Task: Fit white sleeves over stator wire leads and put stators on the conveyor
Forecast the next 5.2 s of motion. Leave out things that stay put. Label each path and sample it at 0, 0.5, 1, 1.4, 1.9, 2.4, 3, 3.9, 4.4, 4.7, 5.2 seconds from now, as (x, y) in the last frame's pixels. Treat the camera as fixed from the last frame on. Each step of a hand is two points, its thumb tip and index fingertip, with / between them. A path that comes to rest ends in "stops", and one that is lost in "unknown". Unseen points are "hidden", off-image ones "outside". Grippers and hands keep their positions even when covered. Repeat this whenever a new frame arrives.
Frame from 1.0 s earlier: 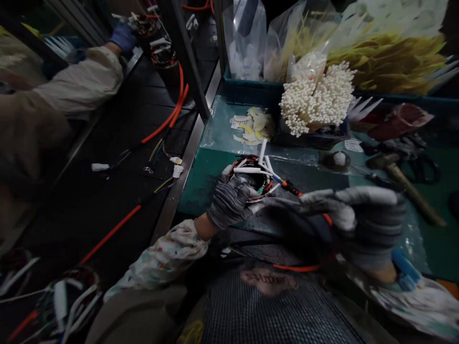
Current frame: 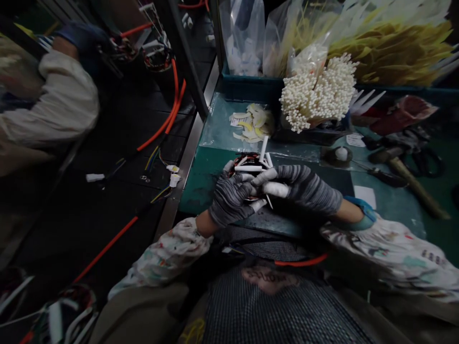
thin white cable tie: (268, 199) (260, 194) (257, 197) hidden hidden hidden hidden hidden hidden hidden hidden
thin white cable tie: hidden hidden hidden hidden hidden hidden (279, 198) (270, 212) (260, 198) (275, 196) (262, 196)
left hand: (263, 199)/(256, 193) (263, 198)/(257, 192) (264, 197)/(262, 189) (251, 194)/(254, 190) (239, 193)/(245, 189) (257, 195)/(247, 189) (262, 197)/(250, 193) stops
right hand: (262, 185)/(254, 185) (260, 199)/(252, 194) (253, 198)/(251, 204) (264, 170)/(267, 148) (266, 157)/(262, 145) (287, 133)/(291, 132) (314, 193)/(322, 198) (260, 184)/(254, 175) (261, 167)/(258, 179) (262, 182)/(256, 185) (257, 185)/(255, 181)

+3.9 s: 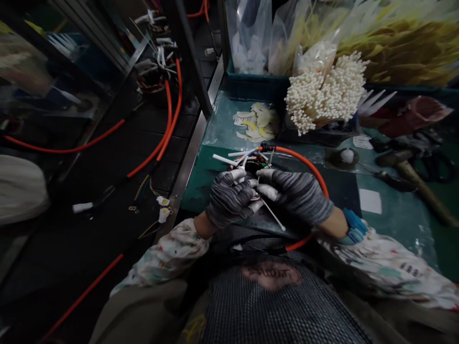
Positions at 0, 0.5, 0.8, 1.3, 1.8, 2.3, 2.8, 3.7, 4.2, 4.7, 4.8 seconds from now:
stator with orange cable and white sleeves: (252, 176) (251, 174) (251, 175) (251, 176) (253, 177) (249, 177) (253, 171) (257, 200) (274, 196) (285, 182) (289, 178)
small white glue bottle: (347, 155) (347, 155) (347, 155) (347, 155) (347, 155) (347, 155) (382, 147) (277, 225) (303, 214) (316, 198) (314, 193)
thin white cable tie: (271, 212) (261, 197) (277, 196) (263, 196) (262, 195) (258, 196) (251, 191) (270, 248) (281, 234) (294, 219) (298, 216)
left hand: (260, 198)/(254, 193) (262, 199)/(255, 191) (262, 198)/(256, 191) (262, 197)/(254, 193) (259, 199)/(254, 190) (236, 208)/(231, 181) (247, 165)/(246, 145) (251, 216)/(253, 201) (279, 199)/(283, 180) (299, 163)/(296, 157) (301, 160)/(298, 155)
right hand: (261, 183)/(256, 174) (263, 167)/(259, 179) (264, 181)/(257, 184) (258, 185)/(256, 180) (259, 209)/(257, 210) (352, 149)/(363, 149) (364, 153)/(361, 149) (267, 223)/(265, 222) (293, 214)/(284, 208) (302, 196)/(301, 189) (303, 191)/(305, 182)

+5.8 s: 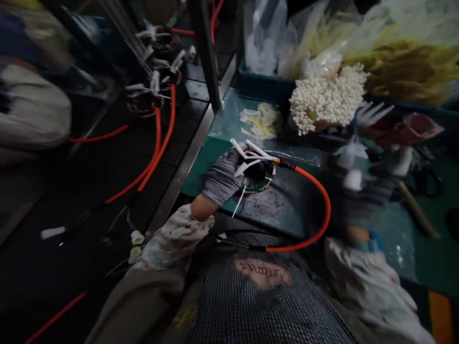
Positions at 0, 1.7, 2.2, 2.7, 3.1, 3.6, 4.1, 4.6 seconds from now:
stator with orange cable and white sleeves: (256, 172) (63, 153) (45, 198) stops
stator with orange cable and white sleeves: (143, 102) (143, 102) (143, 102) (143, 102) (135, 128) (160, 164) (201, 172) (249, 182)
stator with orange cable and white sleeves: (169, 81) (169, 81) (169, 81) (169, 81) (144, 100) (141, 107) stops
small white glue bottle: (351, 153) (341, 157) stops
right hand: (344, 172)/(363, 144) (79, 244)/(87, 222) (167, 139)/(168, 140) (138, 129)/(139, 128) (130, 147)/(122, 138) (144, 188)/(157, 179) unknown

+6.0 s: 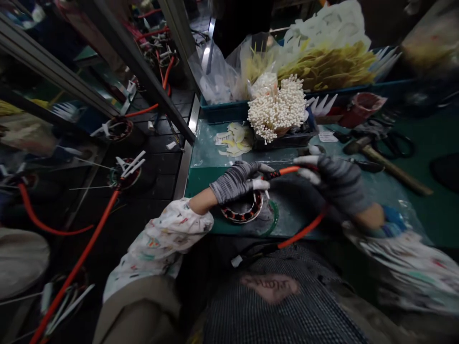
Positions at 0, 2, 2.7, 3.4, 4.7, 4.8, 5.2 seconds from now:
stator with orange cable and white sleeves: (242, 201) (244, 193) (248, 194) (249, 200) (269, 207) (267, 209) (270, 204)
curved green circuit board: (273, 218) (285, 176) (283, 172) hidden hidden hidden (270, 220)
yellow insulation paper piece: hidden (212, 134) (263, 203) hidden hidden hidden hidden
left hand: (269, 183)/(274, 173) (205, 137)/(208, 135) (254, 213)/(259, 203) (255, 220)/(246, 176) (274, 232)/(269, 192) (279, 234)/(257, 193) (282, 222)/(256, 186)
right hand: (298, 172)/(292, 163) (279, 186)/(271, 184) (279, 178)/(267, 176) (251, 216)/(244, 211) (275, 220)/(281, 183) unknown

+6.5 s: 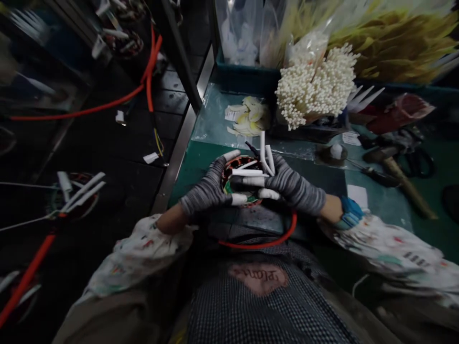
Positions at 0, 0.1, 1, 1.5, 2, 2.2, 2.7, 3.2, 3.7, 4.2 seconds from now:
stator with orange cable and white sleeves: (245, 181) (240, 172) stops
thin white cable tie: hidden hidden hidden (330, 121) (262, 203) (252, 204) (243, 184) (247, 190) (249, 192) (242, 195)
curved green circuit board: (229, 188) (243, 189) (243, 184) (245, 182) (247, 183) (249, 182) hidden hidden hidden hidden
left hand: (247, 199)/(242, 153) (241, 194)/(234, 148) (220, 191)/(238, 186) (247, 196)/(241, 188) (250, 196)/(241, 188) (247, 195)/(242, 188) (249, 193)/(245, 188) (251, 194)/(244, 188) (252, 195)/(245, 187) (251, 194)/(246, 184)
right hand: (255, 188)/(239, 181) (251, 178)/(239, 171) (322, 115)/(331, 111) (351, 112)/(356, 101) (306, 202)/(298, 190) (261, 224)/(252, 215) (243, 170)/(237, 173) (248, 184)/(245, 180) (248, 181)/(246, 177) (250, 197)/(245, 193)

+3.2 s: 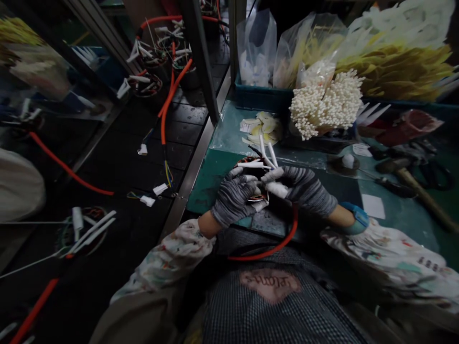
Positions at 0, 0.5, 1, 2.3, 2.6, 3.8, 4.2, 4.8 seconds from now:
curved green circuit board: hidden hidden hidden (260, 199) (260, 198) (266, 185) stops
left hand: (267, 199)/(260, 193) (267, 200)/(260, 192) (266, 200)/(262, 189) (240, 201)/(249, 198) (248, 208)/(247, 197) (258, 202)/(253, 192) stops
right hand: (266, 188)/(262, 185) (267, 185)/(264, 182) (267, 202)/(262, 198) (270, 171)/(266, 153) (298, 142)/(299, 136) (299, 228)/(275, 232) (306, 233)/(274, 232) (315, 235)/(281, 232)

